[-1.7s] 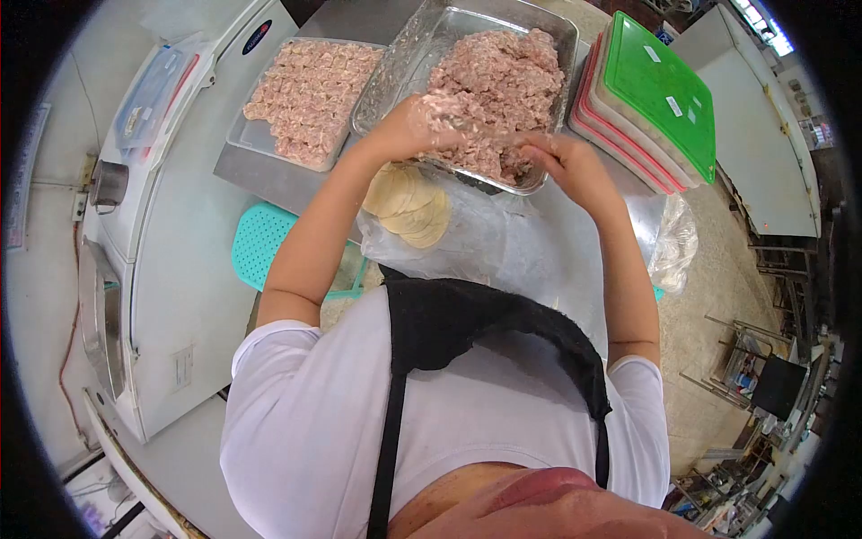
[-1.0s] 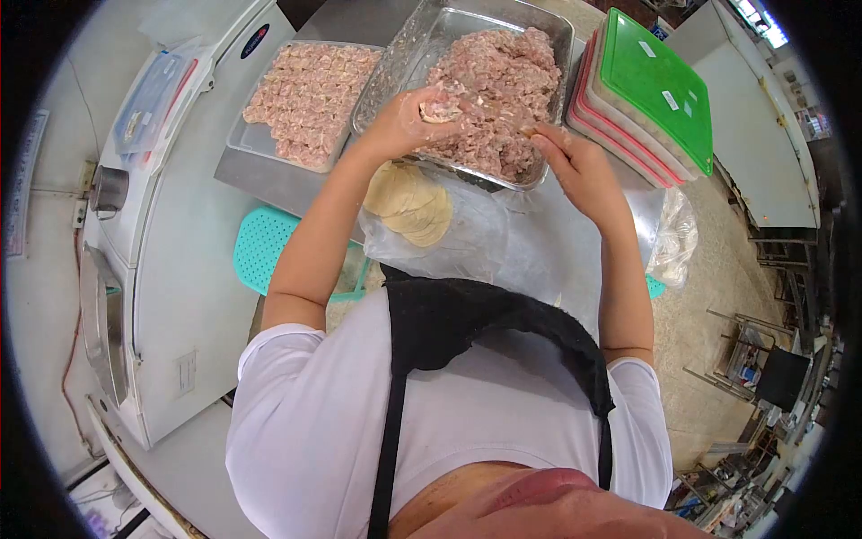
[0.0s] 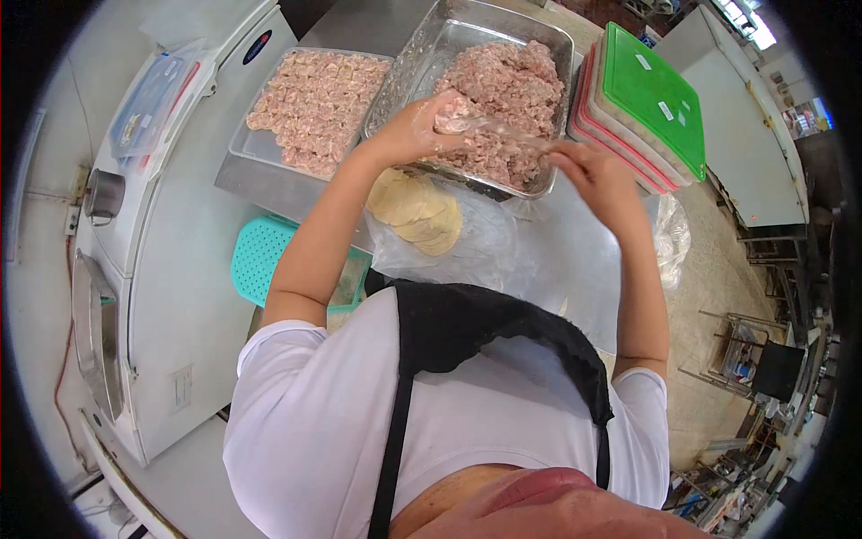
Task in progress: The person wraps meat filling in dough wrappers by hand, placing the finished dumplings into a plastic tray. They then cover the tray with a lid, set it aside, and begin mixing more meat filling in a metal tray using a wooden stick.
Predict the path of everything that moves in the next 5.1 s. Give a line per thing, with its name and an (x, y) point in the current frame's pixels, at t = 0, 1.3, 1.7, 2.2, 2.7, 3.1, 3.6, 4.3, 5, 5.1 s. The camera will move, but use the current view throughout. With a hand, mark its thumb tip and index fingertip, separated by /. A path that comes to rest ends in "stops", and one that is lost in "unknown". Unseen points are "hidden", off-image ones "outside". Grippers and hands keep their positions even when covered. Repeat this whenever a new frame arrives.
wooden stick: (512, 136) (428, 190) (480, 151) (518, 149) (476, 168) (487, 173) (465, 127) (461, 154) (460, 147) (448, 137)
meat dumpling in dough wrapper: (454, 116) (288, 143) (283, 146) (283, 146) hidden hidden hidden hidden hidden hidden
meat dumpling in dough wrapper: hidden hidden hidden hidden (419, 200) (409, 185) (422, 156) (410, 134) (398, 120) (409, 133)
left hand: (466, 141)/(463, 104) (277, 148)/(281, 108) (270, 153)/(278, 125) (408, 197)/(414, 183) (409, 199)/(407, 185) (391, 186)/(397, 177) (412, 152)/(419, 153) (381, 122)/(398, 116) (376, 122)/(384, 105) (394, 135)/(401, 128)
right hand: (559, 156)/(559, 149) (428, 206)/(430, 204) (510, 160)/(526, 177) (539, 148)/(543, 152) (486, 172)/(498, 177) (493, 168)/(513, 179) (464, 139)/(465, 151) (448, 168)/(444, 170) (439, 155)/(446, 164) (429, 142)/(435, 149)

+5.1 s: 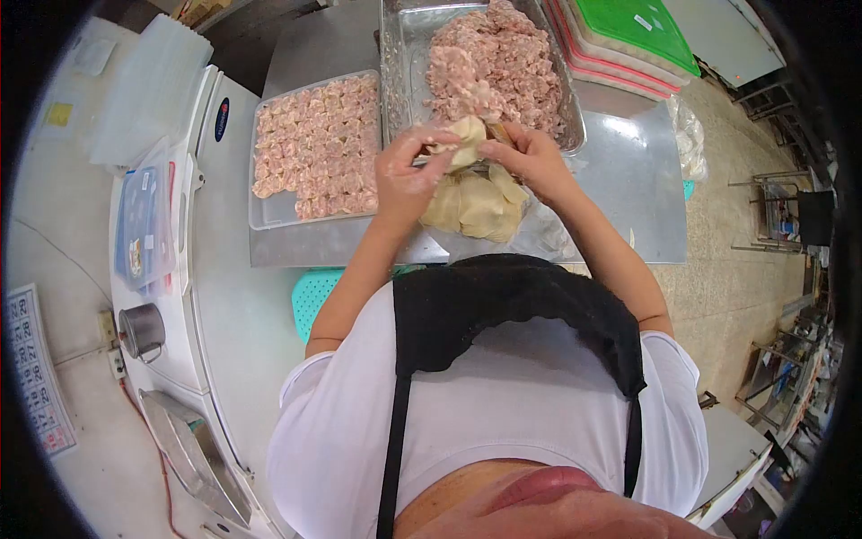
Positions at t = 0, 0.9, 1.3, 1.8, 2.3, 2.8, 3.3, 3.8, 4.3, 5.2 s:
wooden stick: (496, 129) (502, 122) (524, 109) (541, 108) (571, 105) (531, 104) (548, 113) (566, 122) (449, 168) (529, 193)
meat dumpling in dough wrapper: (462, 140) (398, 131) (472, 93) (490, 100) (512, 97) (466, 102) (502, 115) (466, 120) (389, 164) (267, 200)
left hand: (446, 148)/(453, 138) (385, 126)/(389, 114) (424, 79)/(466, 62) (441, 78)/(472, 71) (530, 108)/(510, 57) (481, 115)/(454, 96) (533, 127)/(525, 101) (504, 135)/(484, 111) (417, 184)/(405, 145) (275, 207)/(258, 186)
right hand: (484, 142)/(485, 145) (522, 129)/(528, 138) (546, 121)/(539, 110) (581, 116)/(571, 108) (609, 112)/(596, 117) (561, 111)/(554, 103) (580, 119)/(562, 110) (589, 116)/(584, 110) (491, 172)/(485, 152) (542, 220)/(537, 214)

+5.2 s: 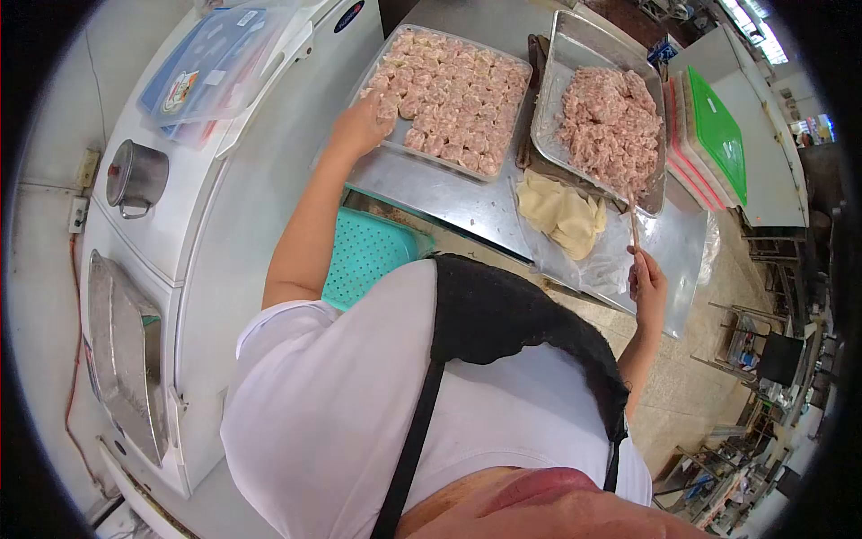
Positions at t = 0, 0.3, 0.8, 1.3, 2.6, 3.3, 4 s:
wooden stick: (634, 229) (642, 221) (642, 180) (653, 187) (612, 183) (612, 139) (628, 155)
meat dumpling in dough wrapper: (385, 109) (398, 113) (414, 121) hidden hidden hidden hidden
meat dumpling in dough wrapper: hidden hidden hidden hidden (571, 201) (616, 188) (591, 116)
left hand: (392, 120)/(383, 91) (408, 124)/(400, 86) (417, 116)/(409, 87) (615, 233)/(618, 222) (571, 209)/(573, 196) (626, 172)/(629, 175) (570, 77)/(595, 93)
right hand: (638, 253)/(630, 247) (648, 249)/(639, 242) (663, 197)/(658, 204) (667, 184)/(667, 187) (623, 181)/(634, 187) (628, 149)/(618, 147) (651, 179)/(649, 167)

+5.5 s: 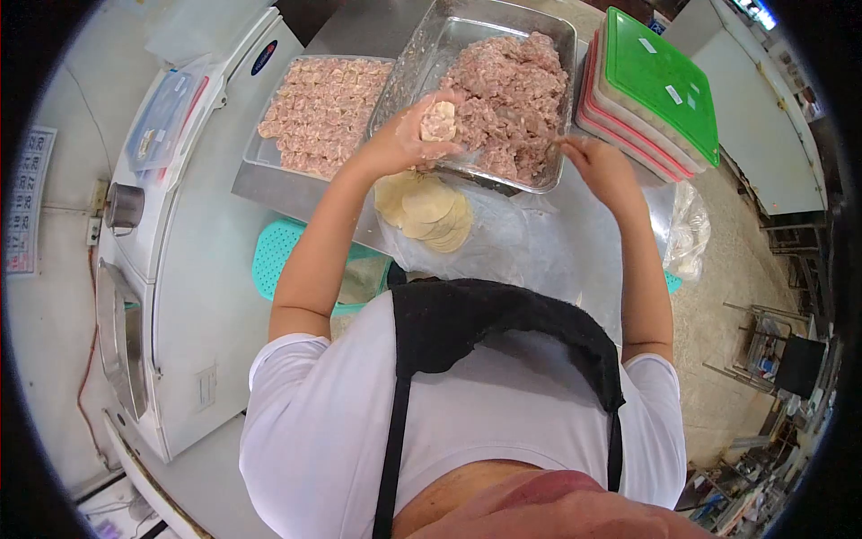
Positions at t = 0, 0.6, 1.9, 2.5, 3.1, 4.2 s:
wooden stick: (541, 141) (403, 129) (488, 166) (524, 162) (504, 172) (411, 147)
meat dumpling in dough wrapper: (438, 121) (315, 136) (262, 155) (281, 159) hidden hidden
meat dumpling in dough wrapper: hidden hidden hidden (395, 193) (412, 183) (390, 185)
left hand: (459, 148)/(452, 108) (371, 154)/(373, 120) (278, 151)/(281, 120) (374, 169)/(378, 141) (399, 168)/(400, 165) (381, 165)/(391, 167)
right hand: (565, 149)/(567, 143) (438, 140)/(443, 125) (492, 204)/(486, 198) (549, 158)/(559, 164) (528, 169)/(533, 170) (431, 151)/(443, 151)

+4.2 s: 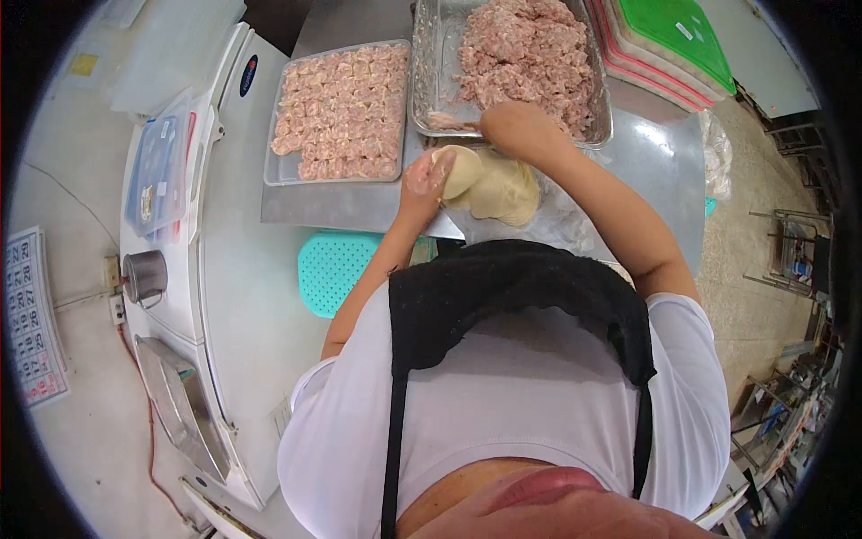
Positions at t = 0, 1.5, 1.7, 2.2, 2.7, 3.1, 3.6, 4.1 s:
wooden stick: (465, 125) (502, 96) (496, 91) (550, 120) (528, 106) (490, 103) (544, 123) (547, 98)
meat dumpling in dough wrapper: (458, 170) (495, 128) (497, 125) (412, 134) (398, 111) (393, 105) (421, 93) (501, 85)
left hand: (445, 150)/(451, 150) (468, 109)/(499, 100) (487, 123)/(498, 112) (406, 114)/(409, 116) (392, 105)/(406, 96) (370, 94)/(380, 84) (388, 78)/(408, 64) (446, 63)/(483, 52)
right hand: (489, 126)/(499, 123) (501, 131)/(503, 143) (502, 130)/(509, 147) (566, 118)/(576, 128) (552, 101)/(566, 103) (505, 109)/(506, 114) (558, 119)/(576, 121) (573, 106)/(570, 101)

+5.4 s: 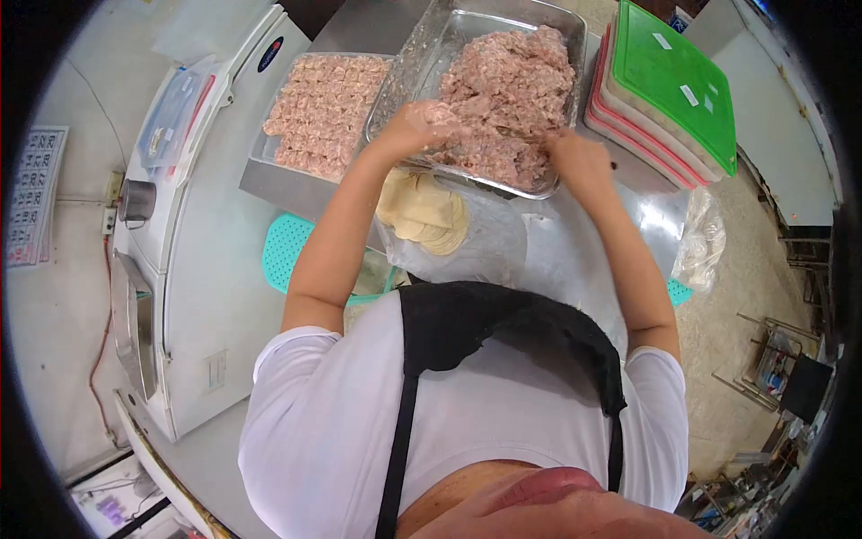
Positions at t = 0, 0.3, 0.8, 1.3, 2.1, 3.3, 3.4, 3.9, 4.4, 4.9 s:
wooden stick: (528, 140) (520, 115) (384, 126) (319, 143) (432, 172) (500, 160) (500, 142) (489, 175) (429, 149) (419, 137)
meat dumpling in dough wrapper: (436, 121) (415, 121) (307, 138) (208, 148) (250, 133) (266, 135) hidden hidden hidden hidden
round dough wrapper: hidden hidden hidden hidden hidden hidden (416, 200) (389, 170) (347, 147) (324, 116)
left hand: (461, 129)/(454, 103) (444, 136)/(440, 96) (367, 146)/(369, 115) (245, 148)/(243, 122) (278, 135)/(270, 112) (404, 196)/(404, 176) (427, 219)/(429, 200) (381, 169)/(384, 167) (336, 147)/(339, 137) (306, 107)/(319, 97)
right hand: (546, 139)/(543, 129) (560, 143)/(556, 130) (419, 143)/(423, 119) (326, 165)/(342, 149) (429, 204)/(434, 196) (524, 155)/(532, 157) (522, 154)/(530, 156) (497, 175)/(517, 178) (451, 144)/(472, 153) (430, 142)/(448, 152)

